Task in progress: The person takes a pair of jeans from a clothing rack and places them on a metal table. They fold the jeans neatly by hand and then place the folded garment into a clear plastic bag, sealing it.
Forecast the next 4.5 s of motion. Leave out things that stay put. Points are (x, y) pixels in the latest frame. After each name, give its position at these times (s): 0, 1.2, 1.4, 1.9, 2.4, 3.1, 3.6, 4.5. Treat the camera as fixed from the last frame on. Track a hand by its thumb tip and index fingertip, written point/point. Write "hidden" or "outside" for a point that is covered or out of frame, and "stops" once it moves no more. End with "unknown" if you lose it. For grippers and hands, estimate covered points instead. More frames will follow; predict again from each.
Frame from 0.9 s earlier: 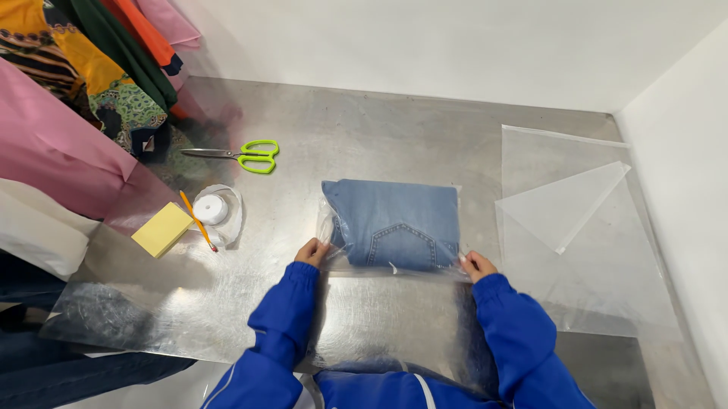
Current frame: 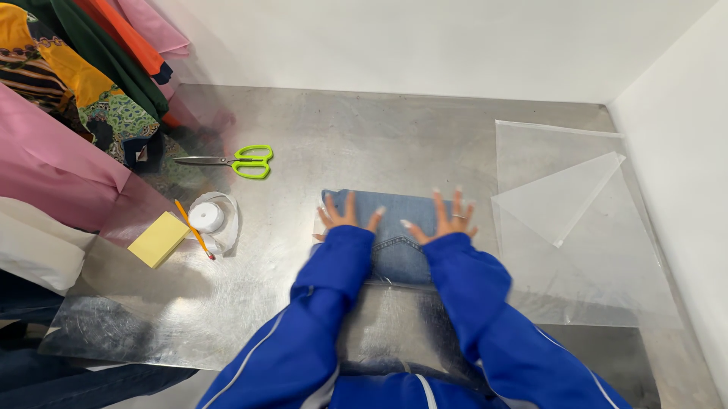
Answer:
folded blue jeans in clear plastic bag: (394, 236) (388, 237) (388, 236) (390, 235) (389, 236) (383, 247) (319, 261) (290, 239)
left hand: (382, 210)/(353, 195) (358, 230)/(333, 207) (331, 228)/(302, 224) (352, 206)/(328, 219) (343, 209)/(327, 218) (325, 237)/(324, 247) (236, 247)/(239, 266) (257, 211)/(257, 224)
right hand: (407, 228)/(435, 193) (428, 232)/(447, 217) (454, 226)/(466, 235) (434, 222)/(459, 236) (443, 227)/(458, 237) (448, 238)/(455, 260) (387, 235)/(391, 250) (426, 336)/(427, 337)

